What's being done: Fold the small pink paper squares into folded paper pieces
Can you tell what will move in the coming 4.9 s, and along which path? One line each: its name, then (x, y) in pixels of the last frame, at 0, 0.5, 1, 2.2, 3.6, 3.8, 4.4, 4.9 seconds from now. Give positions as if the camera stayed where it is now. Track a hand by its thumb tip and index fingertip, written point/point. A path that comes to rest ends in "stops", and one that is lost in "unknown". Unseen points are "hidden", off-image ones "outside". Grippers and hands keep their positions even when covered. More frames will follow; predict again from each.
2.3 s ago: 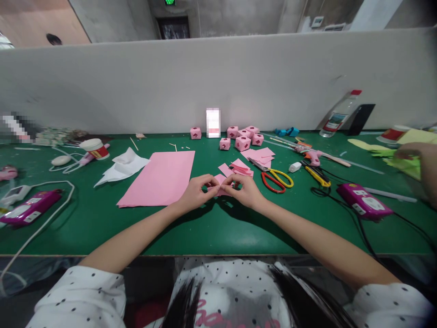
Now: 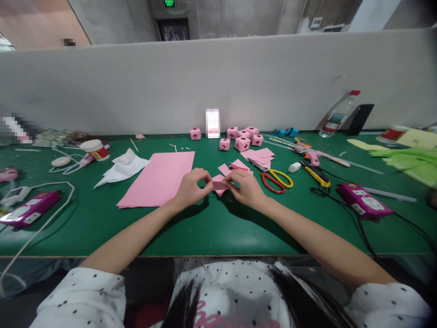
small creased pink paper square: hidden (236, 168) (241, 169) (215, 170) (223, 174) (222, 175) (224, 179) (221, 192)
left hand: (212, 183)/(211, 185) (207, 176)/(208, 178) (219, 199)/(224, 192) (208, 172)/(208, 166) (220, 185)/(219, 179) (219, 183)/(219, 181) (221, 185)/(220, 187) (221, 185)/(220, 187)
right hand: (227, 183)/(223, 185) (241, 166)/(239, 167) (251, 164)/(247, 165) (224, 178)/(224, 183) (224, 180)/(223, 178) (222, 182)/(222, 181) (222, 179)/(226, 181) (221, 182)/(226, 186)

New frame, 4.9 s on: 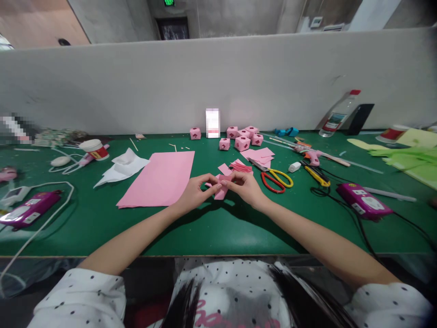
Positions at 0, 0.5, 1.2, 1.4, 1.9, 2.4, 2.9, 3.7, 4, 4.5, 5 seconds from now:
left hand: (221, 185)/(220, 187) (220, 183)/(218, 183) (219, 183)/(218, 182) (218, 181)/(219, 181) (219, 181)/(217, 186) (220, 183)/(216, 190) (220, 183)/(217, 191) (220, 181)/(212, 191) (220, 181)/(213, 191) (219, 180)/(210, 189) (221, 184)/(215, 190)

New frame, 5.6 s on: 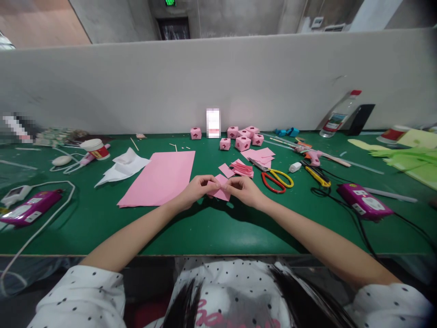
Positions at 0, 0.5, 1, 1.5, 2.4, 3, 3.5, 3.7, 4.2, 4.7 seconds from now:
left hand: (221, 185)/(219, 189) (218, 184)/(217, 188) (218, 187)/(218, 190) (220, 184)/(221, 186) (211, 175)/(211, 176) (221, 186)/(218, 191) (216, 183)/(214, 187) (219, 184)/(217, 187) (212, 182)/(211, 186) (216, 179)/(213, 187)
right hand: (221, 186)/(226, 194) (225, 187)/(225, 189) (226, 188)/(224, 189) (224, 184)/(222, 183) (231, 176)/(230, 178) (226, 188)/(224, 189) (234, 173)/(232, 173) (223, 185)/(221, 185) (226, 182)/(224, 185) (225, 183)/(221, 177)

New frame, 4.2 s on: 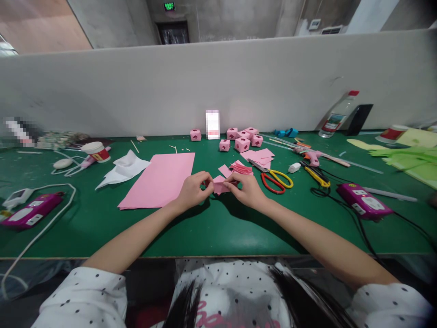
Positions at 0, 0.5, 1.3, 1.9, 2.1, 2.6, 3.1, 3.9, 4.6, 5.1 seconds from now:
small creased pink paper square: hidden hidden hidden hidden hidden (241, 169) (240, 169) (232, 170) (225, 176) (219, 183)
left hand: (212, 184)/(211, 187) (216, 181)/(213, 188) (212, 175)/(211, 183) (212, 176)/(212, 184) (218, 184)/(217, 175) (222, 198)/(222, 177) (221, 196)/(221, 177) (220, 192)/(223, 180) (216, 184)/(220, 178) (214, 182)/(216, 175)
right hand: (225, 184)/(224, 186) (225, 184)/(221, 178) (233, 175)/(234, 166) (236, 173)/(239, 168) (235, 175)/(239, 171) (249, 158)/(252, 158) (244, 167)/(243, 172) (250, 179)/(235, 171) (238, 177)/(226, 170) (233, 182)/(224, 174)

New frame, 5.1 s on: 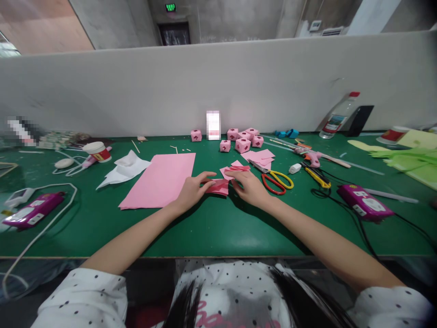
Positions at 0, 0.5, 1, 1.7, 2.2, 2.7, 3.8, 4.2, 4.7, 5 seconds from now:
right hand: (234, 182)/(224, 174) (222, 186)/(221, 184) (221, 185)/(222, 181) (224, 184)/(227, 167) (221, 186)/(221, 182) (221, 187)/(220, 175) (223, 183)/(220, 174) (221, 184)/(217, 180) (225, 180)/(218, 181) (225, 179)/(222, 179)

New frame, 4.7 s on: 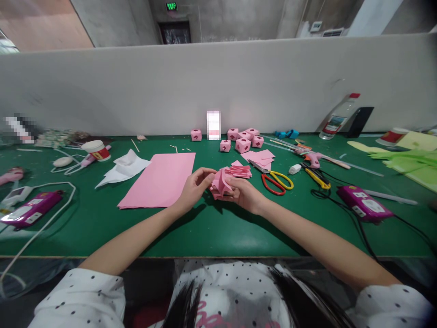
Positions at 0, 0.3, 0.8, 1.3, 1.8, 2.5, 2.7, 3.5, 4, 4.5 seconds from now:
left hand: (214, 175)/(216, 175) (220, 182)/(217, 171) (224, 187)/(221, 181) (222, 188)/(221, 182) (221, 189)/(219, 188) (222, 188)/(220, 194) (219, 183)/(217, 186) (223, 190)/(223, 182) stops
right hand: (225, 180)/(218, 181) (225, 180)/(222, 179) (223, 184)/(218, 180) (222, 187)/(217, 181) (219, 189)/(218, 187) (224, 211)/(218, 187) (226, 197)/(222, 185) (225, 186)/(230, 183) (224, 186)/(230, 169) (223, 184)/(227, 182)

